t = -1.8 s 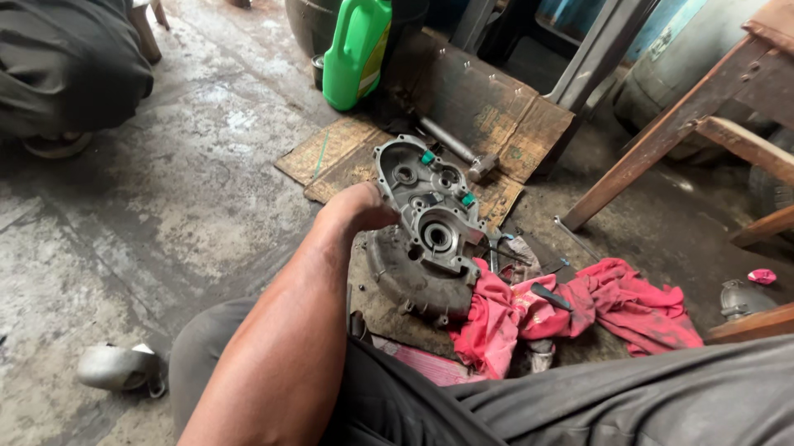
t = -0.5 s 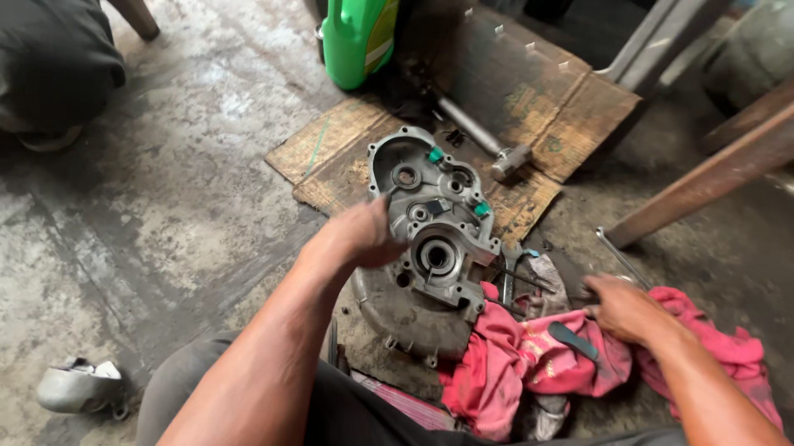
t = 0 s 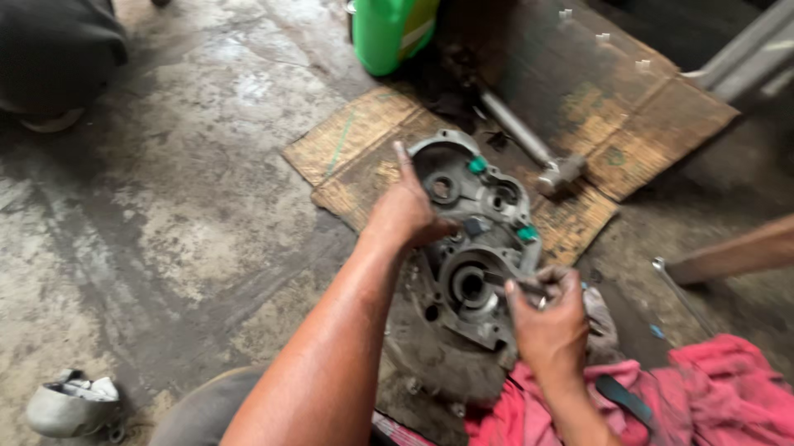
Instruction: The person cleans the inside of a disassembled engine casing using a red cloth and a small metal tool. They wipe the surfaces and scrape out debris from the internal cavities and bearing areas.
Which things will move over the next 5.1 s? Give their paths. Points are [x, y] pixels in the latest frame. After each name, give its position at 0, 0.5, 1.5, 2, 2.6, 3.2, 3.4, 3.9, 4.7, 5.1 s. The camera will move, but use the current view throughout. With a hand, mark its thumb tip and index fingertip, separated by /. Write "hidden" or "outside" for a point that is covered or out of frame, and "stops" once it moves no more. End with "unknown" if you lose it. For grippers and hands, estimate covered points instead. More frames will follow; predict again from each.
small flat metal scraper: [521, 286] [506, 281] [494, 282] [489, 276] [482, 265] [475, 260] [462, 251] [478, 262] [456, 258] [453, 253]
left hand: [457, 228]/[381, 143] [458, 237]/[386, 136] [443, 241]/[370, 145] [440, 243]/[368, 148] stops
right hand: [512, 282]/[534, 278] [495, 280]/[503, 278] [482, 274]/[488, 274] [476, 271]/[483, 272] [471, 269]/[479, 265] [464, 262]/[482, 265] [450, 259]/[462, 257] [459, 258]/[479, 260] [447, 257]/[458, 255] [470, 268]/[448, 252]

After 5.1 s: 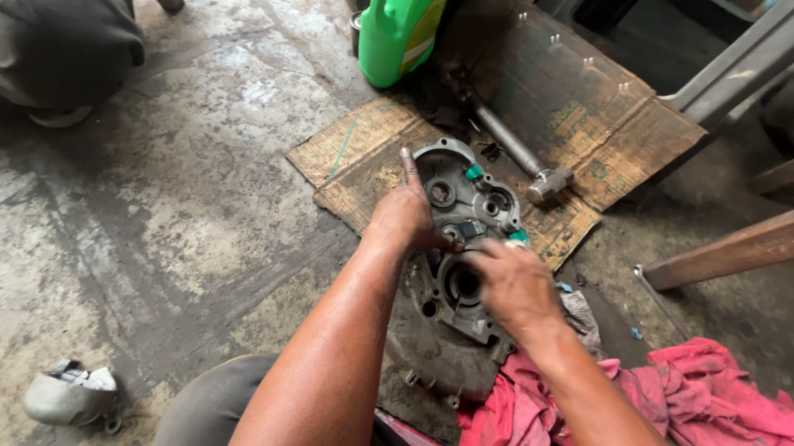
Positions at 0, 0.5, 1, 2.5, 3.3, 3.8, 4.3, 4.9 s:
small flat metal scraper: [471, 259] [472, 251] [463, 251] [490, 267] [513, 275] [462, 286] [464, 296] [467, 299]
right hand: [488, 276]/[467, 258] [488, 271]/[478, 264] [484, 273]/[467, 264] [479, 268]/[490, 269] [500, 270]/[502, 261] [469, 293]/[462, 278] [465, 297]/[461, 280] [464, 296]/[465, 284]

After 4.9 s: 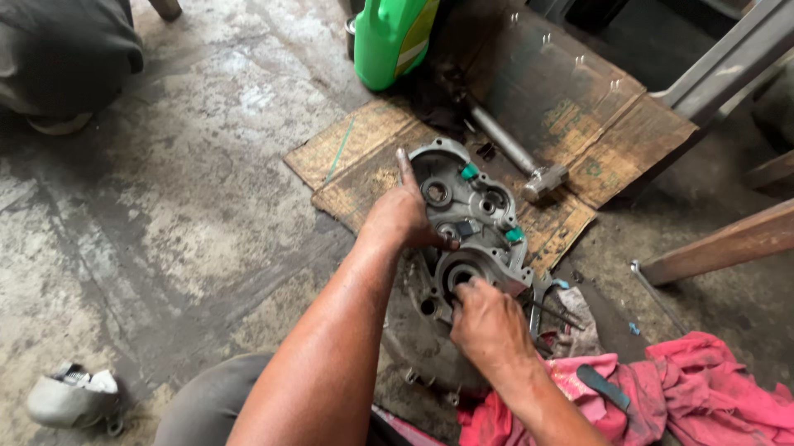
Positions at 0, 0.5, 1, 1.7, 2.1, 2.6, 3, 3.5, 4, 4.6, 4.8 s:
small flat metal scraper: [458, 297] [448, 286] [493, 276] [474, 267] [479, 261] [453, 266] [449, 261] [462, 252] [473, 262] [488, 275] [493, 279]
right hand: [455, 295]/[455, 284] [451, 296]/[448, 280] [494, 280]/[495, 269] [480, 268]/[476, 255] [487, 267]/[480, 259] [472, 279]/[454, 266] [470, 278]/[463, 278] [474, 267]/[475, 264] [484, 275]/[487, 276] [487, 271]/[490, 277] [497, 281]/[493, 268]

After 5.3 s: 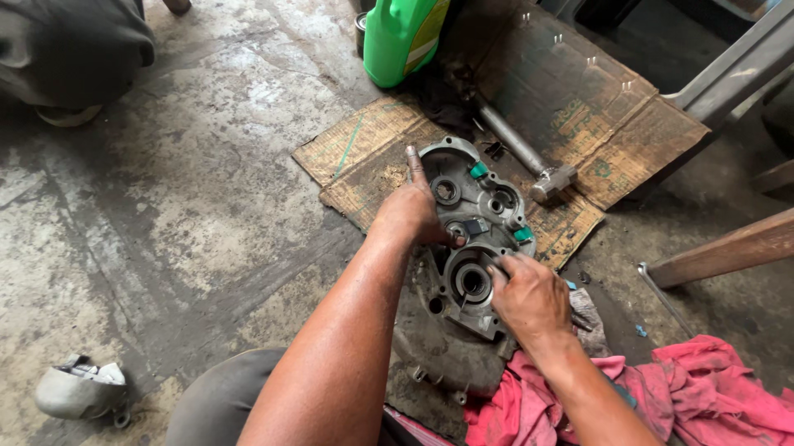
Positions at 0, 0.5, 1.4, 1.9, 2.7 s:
right hand: [494, 271]/[499, 262] [491, 269]/[497, 272] [492, 274]/[500, 277] [494, 273]/[504, 278] [496, 272]/[508, 276]

